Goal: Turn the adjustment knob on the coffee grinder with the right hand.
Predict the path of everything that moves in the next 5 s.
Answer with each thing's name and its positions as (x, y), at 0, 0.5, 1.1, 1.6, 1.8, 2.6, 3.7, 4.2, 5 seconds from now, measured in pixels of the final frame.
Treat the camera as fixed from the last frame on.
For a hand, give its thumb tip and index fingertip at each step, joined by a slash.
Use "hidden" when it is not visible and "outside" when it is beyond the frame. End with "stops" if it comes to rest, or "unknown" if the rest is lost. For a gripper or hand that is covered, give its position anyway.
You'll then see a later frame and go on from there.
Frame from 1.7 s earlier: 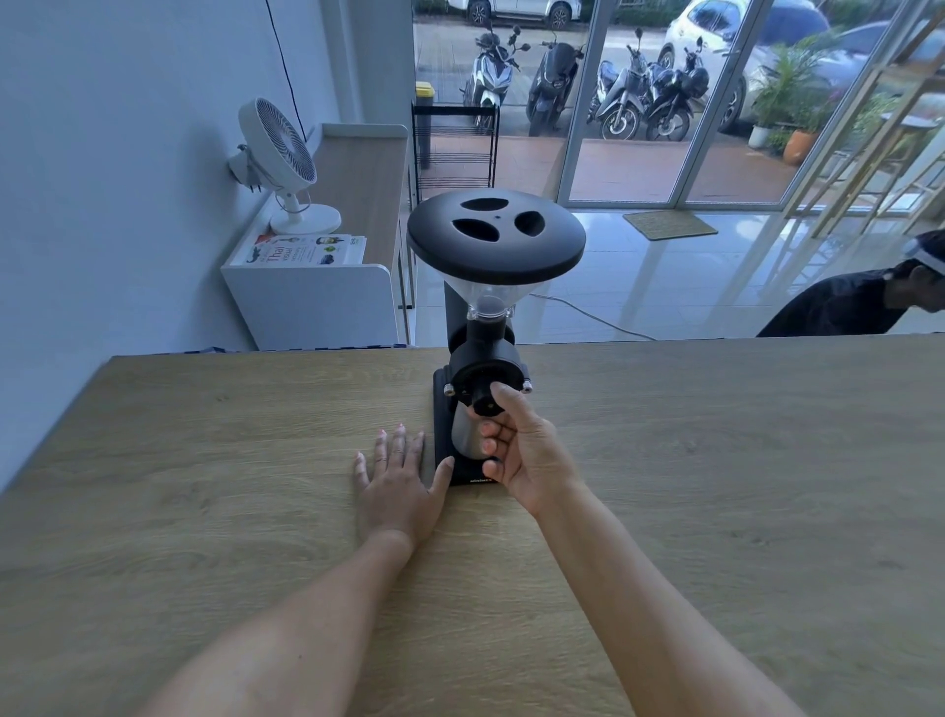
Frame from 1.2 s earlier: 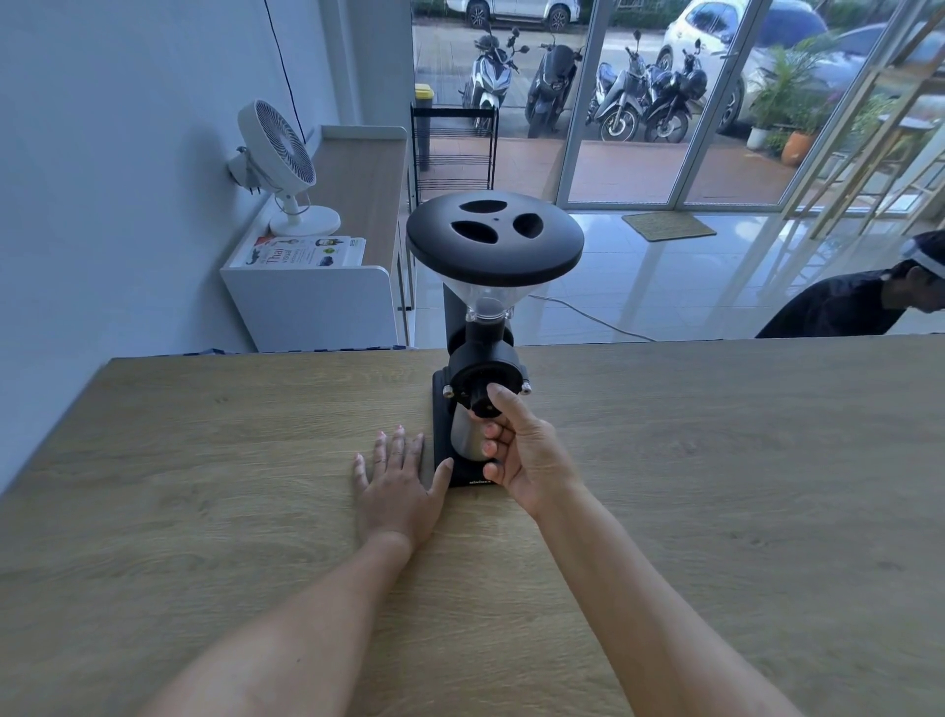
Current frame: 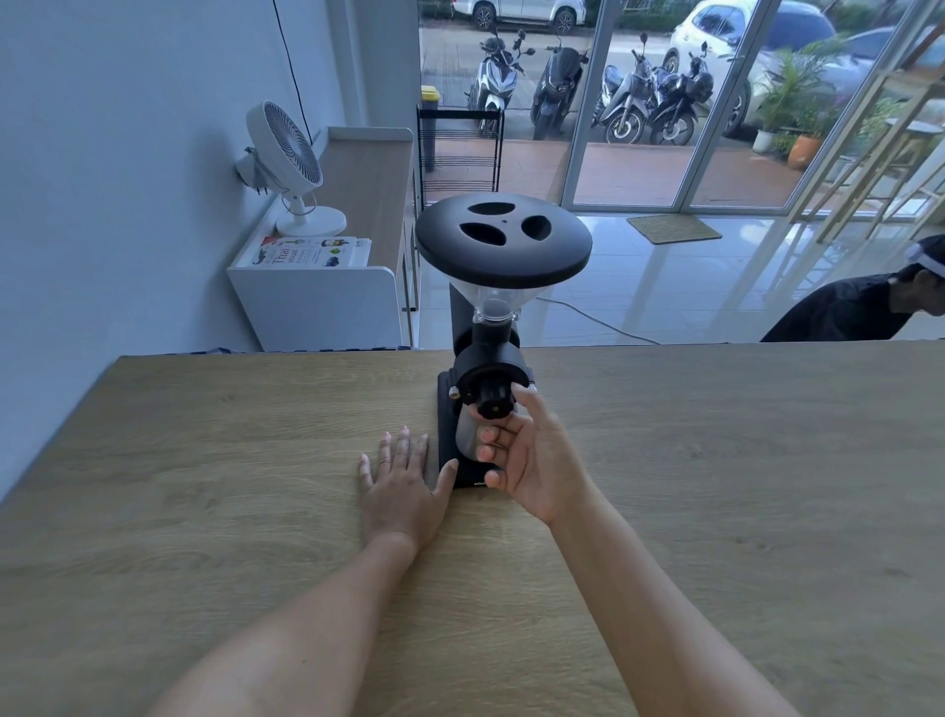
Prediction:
right hand: (504, 388)/(465, 413) (500, 386)/(465, 415) (499, 386)/(472, 416) (497, 385)/(475, 414) (496, 386)/(475, 415) (491, 387)/(469, 415) (501, 386)/(473, 409) (502, 385)/(473, 409) (494, 386)/(484, 407)

